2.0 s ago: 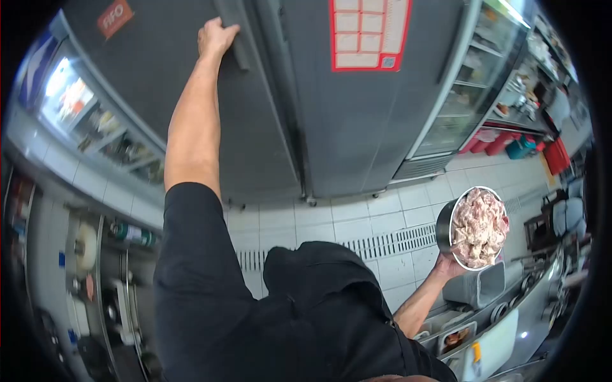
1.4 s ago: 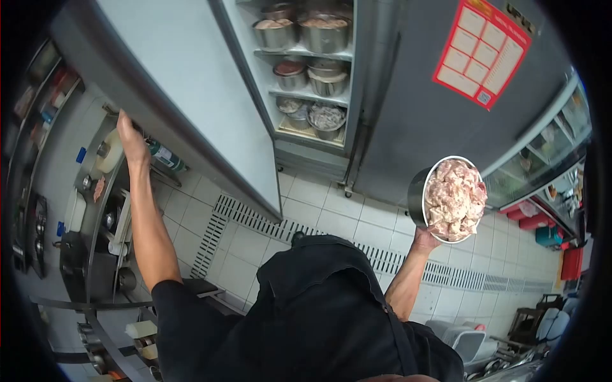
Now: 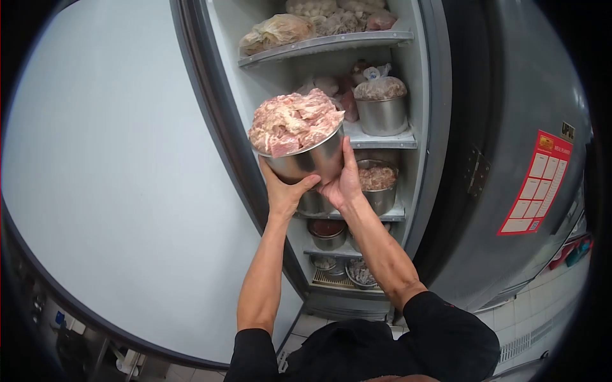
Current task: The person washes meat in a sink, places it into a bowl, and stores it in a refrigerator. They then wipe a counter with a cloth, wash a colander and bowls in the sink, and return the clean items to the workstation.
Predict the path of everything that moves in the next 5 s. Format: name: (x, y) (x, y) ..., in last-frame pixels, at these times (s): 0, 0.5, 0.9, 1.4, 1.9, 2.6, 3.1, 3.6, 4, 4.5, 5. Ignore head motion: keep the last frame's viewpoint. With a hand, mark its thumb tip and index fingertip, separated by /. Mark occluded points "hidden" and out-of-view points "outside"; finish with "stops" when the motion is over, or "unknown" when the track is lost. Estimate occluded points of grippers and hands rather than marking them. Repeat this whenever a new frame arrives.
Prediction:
steel pot of raw meat: (298, 138) (302, 124) (310, 117) (310, 117) hidden hidden hidden hidden hidden hidden hidden
grey refrigerator door: (124, 191) (124, 191) (124, 191) (124, 191) (124, 191) (185, 273) (328, 255) hidden hidden hidden (325, 241)
left hand: (320, 178)/(271, 146) (294, 140)/(265, 133) (292, 180)/(284, 167) (289, 357)/(288, 357) (190, 361)/(203, 368) (153, 357)/(163, 342) (391, 332)/(378, 301) (478, 291)/(476, 270) (467, 345)/(459, 341) (528, 350)/(526, 349) (522, 354)/(519, 352)
right hand: (354, 137)/(317, 137) (323, 135)/(310, 155) (352, 246)/(348, 254) outside outside unknown

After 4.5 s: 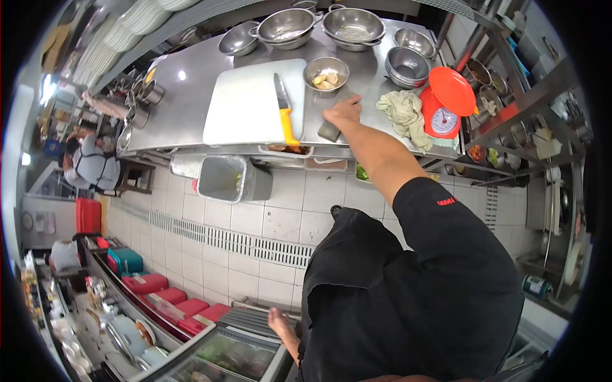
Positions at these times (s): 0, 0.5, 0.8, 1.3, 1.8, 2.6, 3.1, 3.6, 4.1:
grey sharpening stone: (338, 117) (375, 165) (439, 267) (449, 341) (512, 303) (561, 253) hidden hidden hidden
left hand: (274, 308)/(273, 306) (264, 285)/(265, 287) (262, 229)/(262, 229) (407, 229)/(401, 227) (478, 200)/(472, 200) (530, 201)/(527, 203) (543, 172)/(542, 174) (549, 152)/(547, 155) (558, 173)/(555, 178)
right hand: (325, 113)/(359, 99) (366, 164)/(375, 165) (441, 265)/(435, 265) (459, 337)/(451, 337) (492, 323)/(489, 323) (564, 251)/(561, 253) unknown

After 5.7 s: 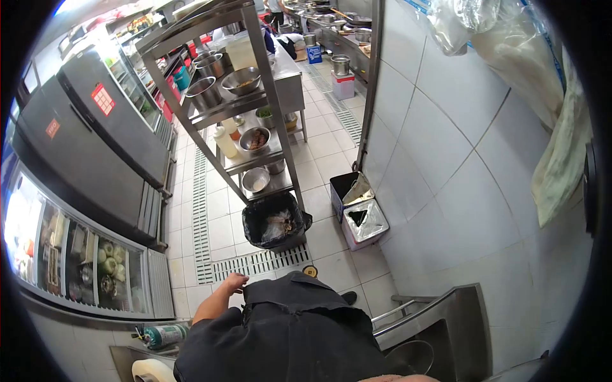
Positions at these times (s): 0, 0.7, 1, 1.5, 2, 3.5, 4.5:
pale green cloth: (225, 82) (225, 82) (225, 82) (225, 82) (225, 82) (225, 82) (196, 79)
left hand: (248, 278)/(247, 280) (254, 293)/(254, 294) (229, 293)/(231, 293) (198, 295)/(203, 298) (166, 249)/(170, 253) (161, 162)/(162, 167) (191, 76)/(196, 81)

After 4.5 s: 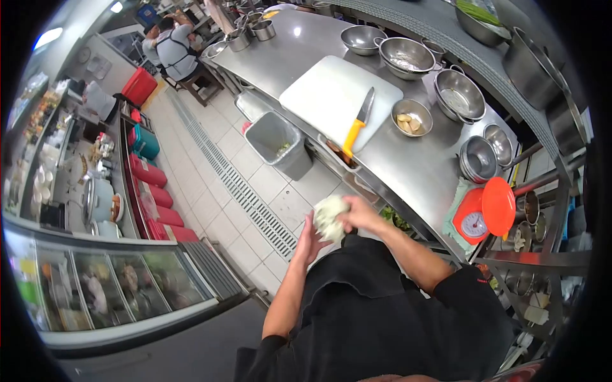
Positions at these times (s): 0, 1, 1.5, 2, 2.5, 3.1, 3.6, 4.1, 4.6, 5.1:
pale green cloth: (331, 218) (319, 97) (342, 107) (411, 135) (419, 158) (436, 145) (344, 116) (307, 147) (410, 269) (440, 234)
yellow-handled knife: (359, 122) (357, 111) (341, 104) (403, 141) (422, 146) (411, 203) (463, 296) (489, 247) stops
left hand: (306, 216)/(320, 215) (311, 93)/(320, 93) (344, 114)/(346, 105) (404, 145)/(408, 137) (408, 168)/(415, 156) (433, 152)/(438, 140) (341, 115)/(346, 104) (300, 151)/(305, 138) (380, 247)/(402, 238) (305, 228)/(305, 220)
right hand: (337, 216)/(335, 209) (347, 122)/(358, 128) (336, 123)/(340, 129) (397, 156)/(396, 160) (408, 177)/(410, 180) (406, 224)/(408, 224) (468, 294)/(458, 298) (492, 275)/(482, 271) (426, 277)/(423, 266) (429, 236)/(441, 231)

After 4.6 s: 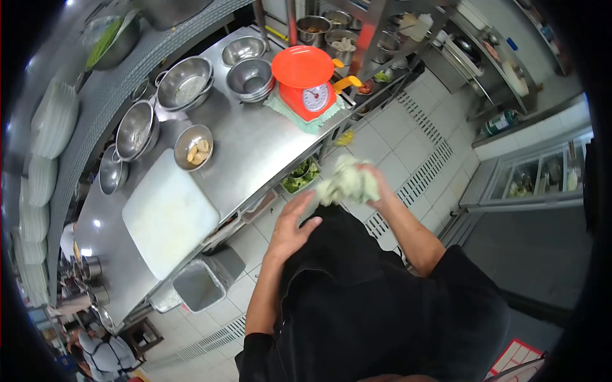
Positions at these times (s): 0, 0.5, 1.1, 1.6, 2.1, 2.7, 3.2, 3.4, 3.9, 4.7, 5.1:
pale green cloth: (348, 182) (319, 139) (239, 210) (131, 254) (129, 247) (107, 236) (123, 255) stops
steel mixing bowl: (112, 170) (112, 170) (112, 170) (112, 170) (112, 170) (112, 170) (111, 180) (100, 219) (238, 311) (397, 334) (384, 324)
steel colander with handles: (137, 131) (137, 131) (137, 131) (137, 131) (137, 131) (137, 131) (137, 131) (137, 131) (137, 131) (138, 134) (153, 114)
left hand: (319, 218)/(313, 193) (292, 278)/(284, 276) (227, 294)/(223, 296) (165, 275)/(149, 281) (255, 355)/(258, 360) (223, 339)/(227, 339) (218, 349)/(222, 348) (226, 358)/(228, 356) (194, 329)/(196, 329) (131, 149)/(136, 144) (118, 137)/(118, 132)
right hand: (359, 164)/(348, 165) (316, 151)/(313, 137) (224, 224)/(222, 218) (125, 286)/(116, 274) (124, 269)/(115, 258) (107, 258)/(101, 252) (112, 206)/(115, 201) (109, 248)/(111, 243) (262, 339)/(257, 336) (394, 334)/(393, 342) (380, 323)/(377, 332)

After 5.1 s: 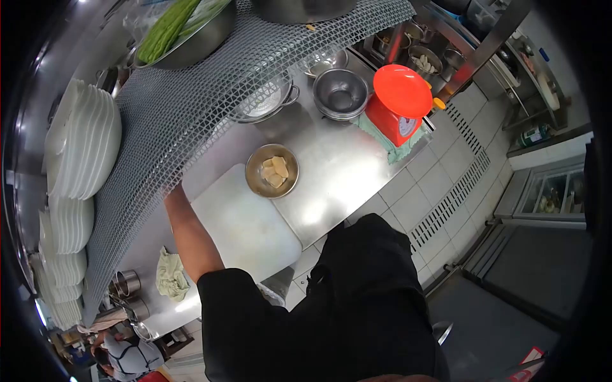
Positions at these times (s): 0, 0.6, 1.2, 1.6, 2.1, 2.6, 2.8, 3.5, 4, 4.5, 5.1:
steel mixing bowl: (444, 334) (463, 315) (533, 217) (536, 165) (540, 168) (533, 53) (529, 69) (532, 81) (506, 51) (495, 51) (496, 45)
steel colander with handles: (211, 121) (241, 88) (358, 145) (457, 164) (499, 98) (506, 63) (505, 42) (512, 27) stops
steel colander with handles: (262, 99) (262, 99) (383, 158) (463, 173) (499, 107) (505, 72) (505, 50) (508, 30) (510, 34) stops
left hand: (171, 151)/(170, 145) (224, 112)/(226, 108) (346, 175)/(332, 178) (454, 170)/(441, 179) (494, 96)/(489, 94) (502, 61)/(498, 60) (501, 40)/(497, 37) (505, 20)/(500, 21) (497, 47)/(495, 51) (489, 44)/(486, 46) (489, 35)/(485, 38)
right hand: (436, 333)/(432, 340) (440, 327)/(439, 333) (521, 243)/(524, 239) (530, 187)/(532, 184) (536, 181)/(537, 180) (536, 58)/(536, 59) (531, 79)/(532, 80) (531, 89)/(533, 91) (515, 61)/(514, 59) (501, 60)/(497, 57) (509, 64)/(506, 63)

